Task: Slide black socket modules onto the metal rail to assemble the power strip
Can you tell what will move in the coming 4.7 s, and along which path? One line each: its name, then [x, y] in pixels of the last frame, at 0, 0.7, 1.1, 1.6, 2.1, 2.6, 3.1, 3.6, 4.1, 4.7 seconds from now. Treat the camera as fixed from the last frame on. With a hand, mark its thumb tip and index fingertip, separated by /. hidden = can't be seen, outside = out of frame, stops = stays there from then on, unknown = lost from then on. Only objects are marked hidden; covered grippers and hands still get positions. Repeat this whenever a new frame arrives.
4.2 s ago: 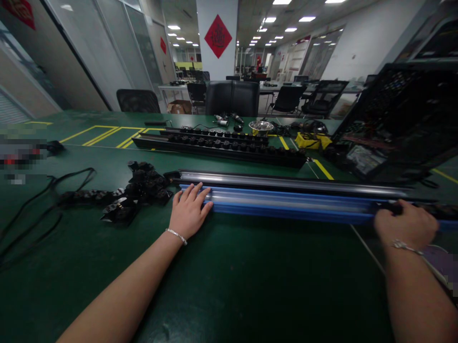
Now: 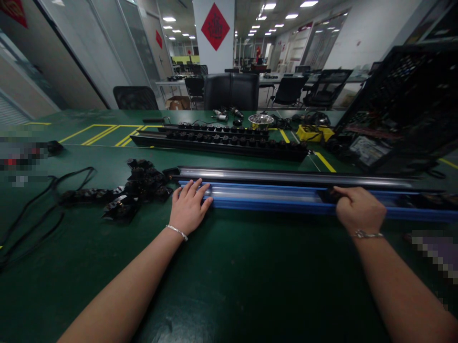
black socket module: [329, 195] [318, 195] [310, 193] [303, 193] [292, 194] [288, 193] [279, 193] [270, 191] [268, 191] [260, 191]
right hand: [344, 196]/[334, 189] [333, 196]/[324, 188] [323, 196]/[317, 188] [312, 198]/[307, 187] [299, 199]/[296, 185] [295, 203]/[291, 185] [291, 208]/[285, 185] [281, 213]/[274, 185] [287, 209]/[282, 187] [286, 209]/[281, 186]

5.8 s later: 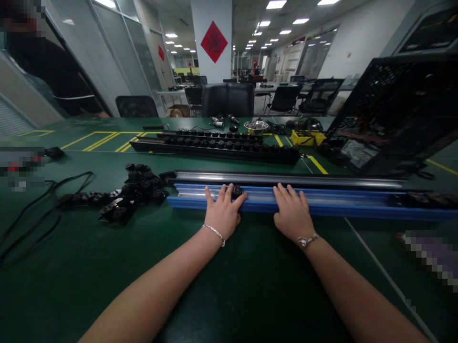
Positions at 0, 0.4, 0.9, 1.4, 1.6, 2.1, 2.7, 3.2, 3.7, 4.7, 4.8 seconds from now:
black socket module: [237, 191] [230, 192] [220, 191] [215, 191] [213, 191] [210, 191] [207, 190] [202, 191] [198, 190] [180, 190] [180, 190]
left hand: [238, 213]/[246, 194] [233, 213]/[240, 194] [222, 212]/[230, 193] [217, 212]/[224, 193] [215, 212]/[222, 193] [212, 211]/[219, 192] [209, 210]/[215, 192] [204, 210]/[210, 192] [200, 210]/[206, 192] [185, 209]/[190, 191] [184, 209]/[188, 191]

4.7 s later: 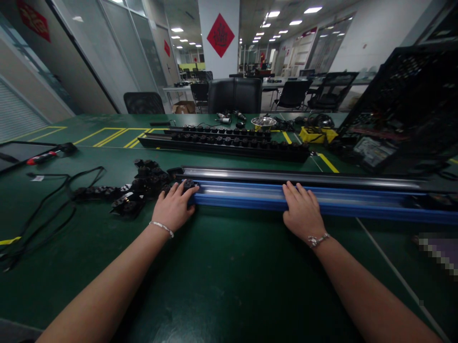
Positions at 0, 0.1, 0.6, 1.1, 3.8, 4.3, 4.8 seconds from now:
black socket module: [188, 186] [188, 186] [180, 185] [168, 187] [155, 215] stops
black socket module: hidden hidden hidden hidden [413, 198] [410, 198] [394, 198]
left hand: [193, 205]/[197, 187] [191, 205]/[196, 187] [187, 204]/[190, 186] [178, 202]/[178, 187] [201, 207]/[207, 189] stops
right hand: [289, 207]/[283, 186] [289, 208]/[283, 186] [288, 208]/[284, 186] [289, 208]/[284, 186] [401, 195]/[423, 203] [396, 198]/[429, 202] [383, 196]/[407, 203]

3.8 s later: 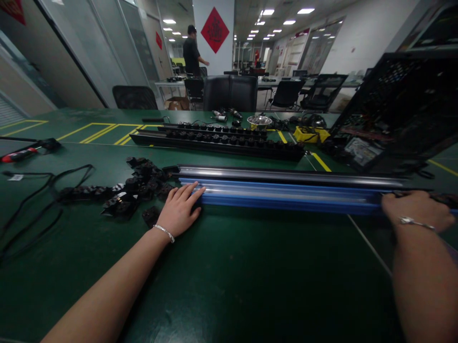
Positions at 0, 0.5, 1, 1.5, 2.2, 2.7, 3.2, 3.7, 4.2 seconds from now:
black socket module: [398, 195] [395, 195] [381, 195] [375, 195] [359, 193] [348, 192] [341, 191] [329, 191] [318, 191]
right hand: [388, 193]/[406, 200] [383, 195]/[412, 199] [372, 194]/[392, 200] [363, 193]/[379, 198] [346, 194]/[359, 197] [337, 194]/[351, 196] [330, 193]/[345, 196] [320, 193]/[334, 196] [309, 192]/[323, 194]

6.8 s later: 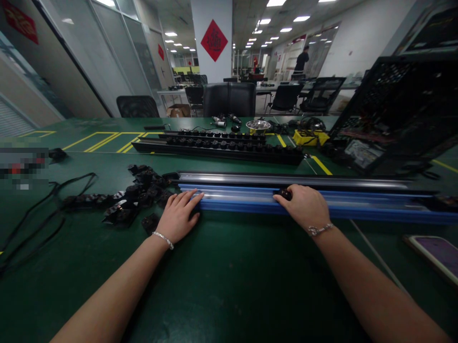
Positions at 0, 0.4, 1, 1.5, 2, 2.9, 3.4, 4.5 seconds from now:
black socket module: [283, 194] [280, 194] [269, 194] [265, 194] [259, 195] [242, 192] [240, 193] [223, 191]
left hand: [196, 212]/[203, 194] [197, 212]/[203, 194] [197, 212]/[202, 194] [197, 211]/[202, 194] [200, 213]/[206, 195] [248, 220]/[253, 192] [245, 214]/[250, 192] [227, 212]/[233, 192]
right hand: [275, 195]/[288, 196] [273, 195]/[282, 194] [267, 198]/[273, 191] [266, 201]/[270, 193] [261, 205]/[264, 195] [256, 214]/[252, 197] [257, 208]/[256, 195] [264, 200]/[266, 186]

